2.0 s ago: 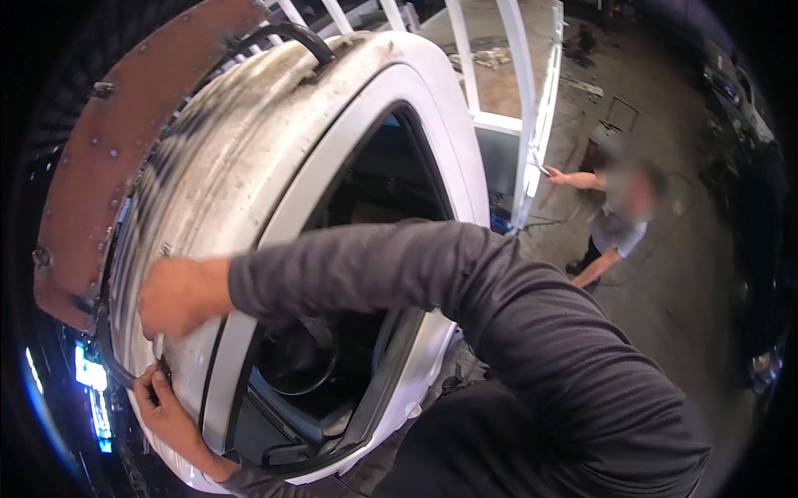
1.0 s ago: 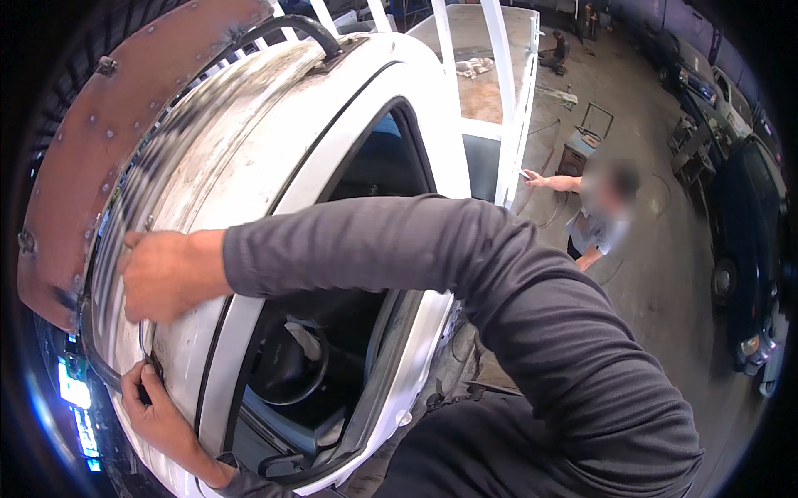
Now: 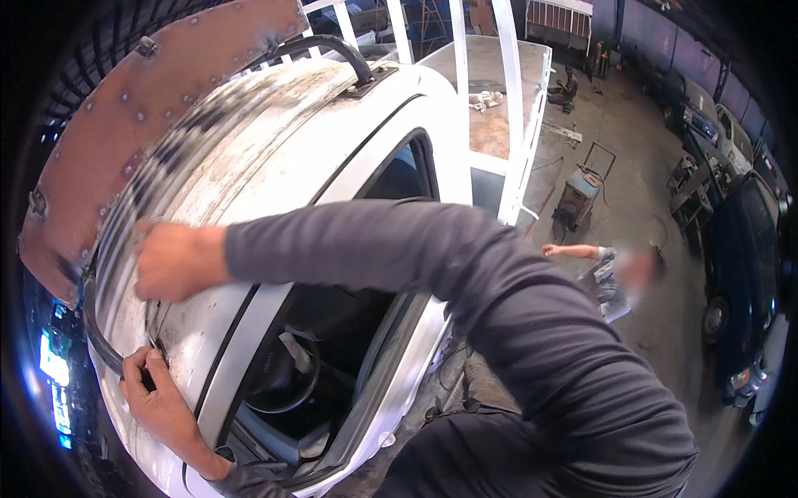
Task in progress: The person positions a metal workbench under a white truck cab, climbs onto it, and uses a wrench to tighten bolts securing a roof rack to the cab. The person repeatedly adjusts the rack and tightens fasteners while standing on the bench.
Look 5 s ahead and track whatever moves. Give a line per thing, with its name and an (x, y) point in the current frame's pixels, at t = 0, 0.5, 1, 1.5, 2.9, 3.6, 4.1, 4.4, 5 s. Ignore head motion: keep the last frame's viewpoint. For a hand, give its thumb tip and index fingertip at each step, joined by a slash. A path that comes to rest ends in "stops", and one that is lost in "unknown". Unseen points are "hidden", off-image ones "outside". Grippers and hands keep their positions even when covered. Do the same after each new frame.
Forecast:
silver offset ring wrench: (153, 284) (161, 275) (176, 287) (137, 300) (180, 163) (170, 198) (150, 291) (159, 311) (169, 281)
left hand: (149, 356)/(146, 352) (150, 351)/(146, 347) (152, 356)/(150, 353) (145, 367)/(138, 361) (153, 364)/(149, 356) (154, 371)/(152, 357) (141, 376)/(122, 363) (162, 370)/(145, 346) (166, 367)/(155, 352)
right hand: (162, 300)/(160, 292) (178, 300)/(179, 291) (190, 316)/(183, 308) (141, 305)/(143, 296) (192, 170)/(191, 164) (197, 201)/(184, 197) (185, 262)/(145, 280) (187, 298)/(164, 304) (182, 265)/(167, 268)

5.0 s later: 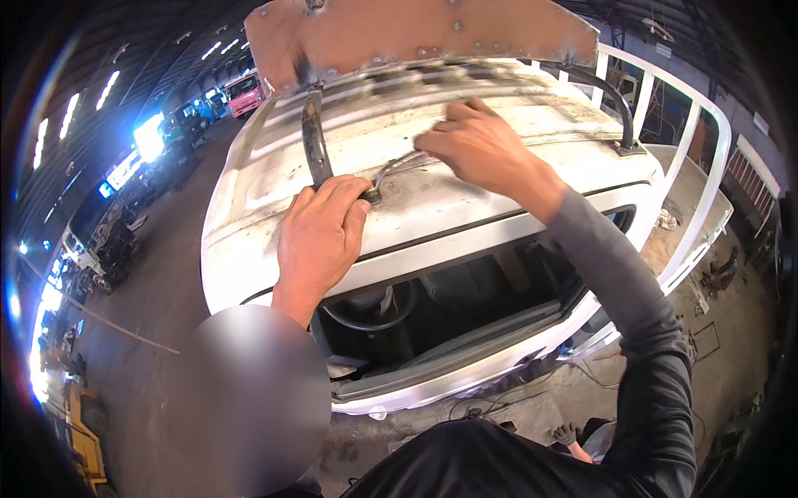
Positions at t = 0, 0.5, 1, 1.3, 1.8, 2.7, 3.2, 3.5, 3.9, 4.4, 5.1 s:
silver offset ring wrench: (418, 153) (402, 137) (438, 177) (440, 168) (375, 139) (662, 150) (667, 150) (663, 146) (664, 151) (639, 126) (648, 133)
short steel hex bolt: (372, 193) (374, 184) (370, 193) (366, 188) (356, 184) (342, 190) (333, 194) stops
left hand: (363, 204)/(363, 186) (361, 188)/(365, 166) (360, 192)/(363, 183) (355, 192)/(354, 185) (355, 190)/(358, 173) (358, 191)/(353, 186) (352, 187)/(350, 182) (346, 183)/(339, 184) (348, 186)/(348, 180) (347, 189)/(354, 180) (352, 190)/(347, 183)
right hand: (441, 153)/(424, 143) (417, 133)/(401, 122) (417, 194)/(413, 181) (421, 184)/(400, 172) (387, 149)/(378, 140) (671, 162)/(658, 144) (671, 155)/(666, 149) (670, 155)/(664, 148) (670, 166)/(663, 148) (638, 126)/(632, 115) (660, 148)/(649, 129)

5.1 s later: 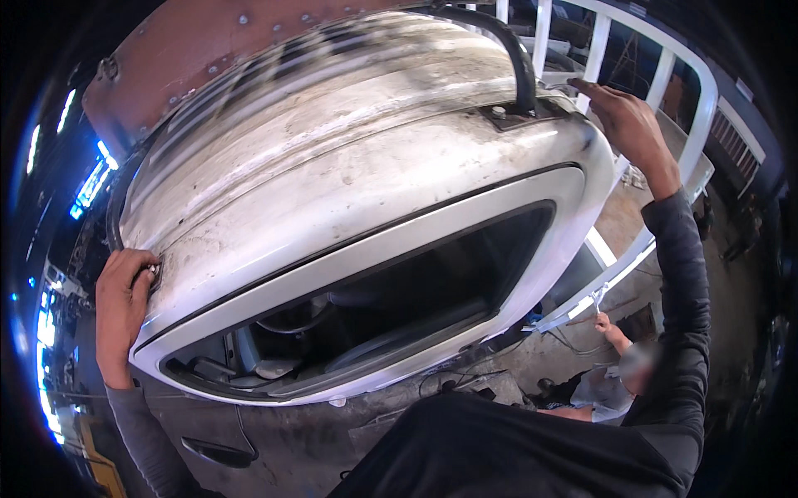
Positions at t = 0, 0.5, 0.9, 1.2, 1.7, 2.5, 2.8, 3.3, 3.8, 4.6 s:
silver offset ring wrench: (576, 85) (598, 102) (604, 129) (593, 133) (587, 68) (607, 99) (600, 106) (585, 110) (567, 70) (585, 105)
short steel hex bolt: (546, 106) (548, 107) (543, 106) (527, 105) (552, 102) (551, 103) (551, 104) (543, 107) (548, 105) (559, 106)
left hand: (147, 272)/(145, 265) (148, 271)/(147, 262) (135, 273)/(136, 265) (132, 276)/(134, 268) (148, 268)/(149, 257) (163, 269)/(167, 246) (146, 275)/(151, 261) (143, 274)/(146, 264) (145, 273)/(150, 259) (143, 262)/(143, 252)
right hand: (599, 106)/(577, 79) (617, 123)/(594, 94) (581, 133)/(578, 123) (569, 137)/(549, 110) (599, 72)/(593, 60) (630, 121)/(616, 101) (618, 122)/(599, 101) (593, 137)/(579, 115) (575, 73)/(565, 58) (612, 127)/(605, 117)

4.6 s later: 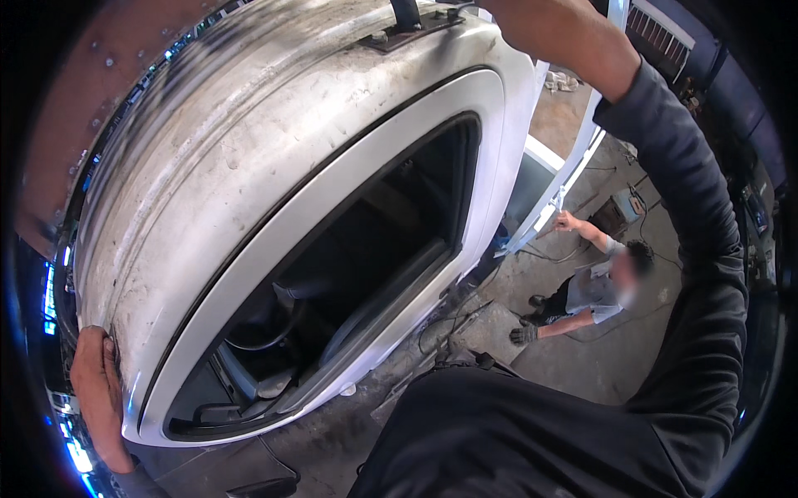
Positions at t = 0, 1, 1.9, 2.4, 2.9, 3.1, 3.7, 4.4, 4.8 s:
silver offset ring wrench: (481, 5) hidden outside (495, 2) outside outside outside outside outside
left hand: (101, 342)/(98, 332) (89, 358)/(86, 344) (103, 334)/(99, 335) (102, 339)/(99, 327) (107, 341)/(101, 341) (107, 347)/(102, 339) (105, 342)/(99, 335) (105, 336)/(100, 340) (106, 346)/(103, 340)
right hand: (517, 18)/(508, 12) (507, 14)/(487, 6) (499, 11)/(501, 15) (507, 10)/outside (517, 1)/outside (527, 9)/outside (514, 4)/outside (524, 7)/outside (521, 13)/outside

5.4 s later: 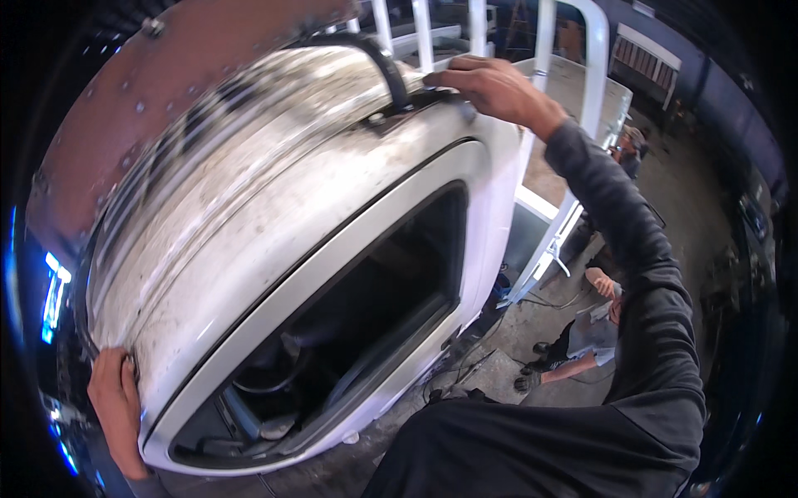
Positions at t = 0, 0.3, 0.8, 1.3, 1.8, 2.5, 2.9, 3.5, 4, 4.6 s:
silver offset ring wrench: (455, 82) (476, 81) (507, 94) (488, 104) (504, 99) (465, 57) (462, 67) (445, 73) (435, 71) (449, 67)
short steel hex bolt: (424, 96) (437, 94) (434, 93) (434, 94) (434, 94) (442, 89) (433, 93) (420, 98) (423, 97) (427, 95)
right hand: (466, 87)/(436, 72) (476, 90)/(451, 75) (462, 89)/(445, 81) (444, 100)/(432, 94) (477, 90)/(450, 80) (465, 76)/(440, 74) (441, 77)/(446, 69) (432, 90)/(434, 76) (425, 88)/(433, 78) (431, 91)/(429, 82)

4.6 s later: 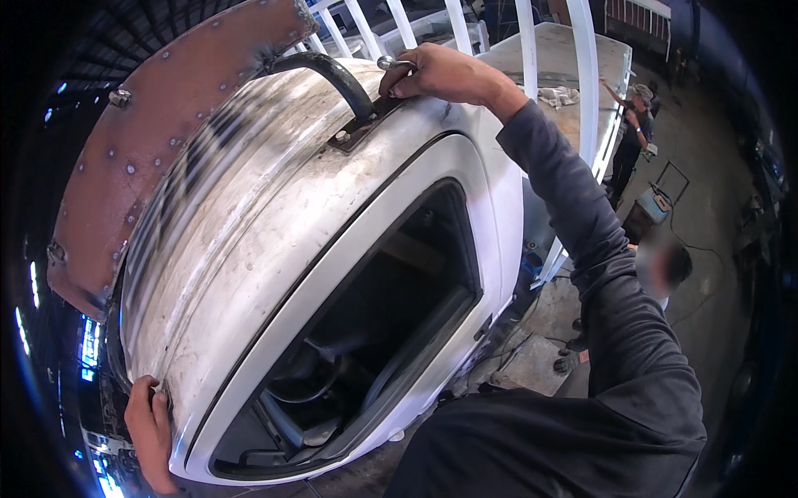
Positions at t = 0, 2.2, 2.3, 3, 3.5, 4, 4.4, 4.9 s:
silver offset ring wrench: (404, 65) (407, 63) (404, 65) (398, 66) (402, 66) (424, 60) (401, 61) (423, 46)
short steel hex bolt: (158, 387) hidden hidden (158, 391) (160, 389) (171, 389) (182, 390) (188, 353)
left hand: (155, 399)/(152, 390) (154, 399)/(152, 391) (153, 398)/(152, 390) (152, 398)/(151, 391) (158, 396)/(154, 393) (160, 385)/(155, 380) (175, 397)/(166, 383) (183, 365)/(174, 350)
right hand: (390, 95)/(389, 85) (385, 95)/(388, 88) (387, 97)/(389, 89) (387, 93)/(391, 81) (386, 95)/(390, 82) (411, 87)/(408, 81) (391, 89)/(398, 71) (408, 78)/(413, 71)

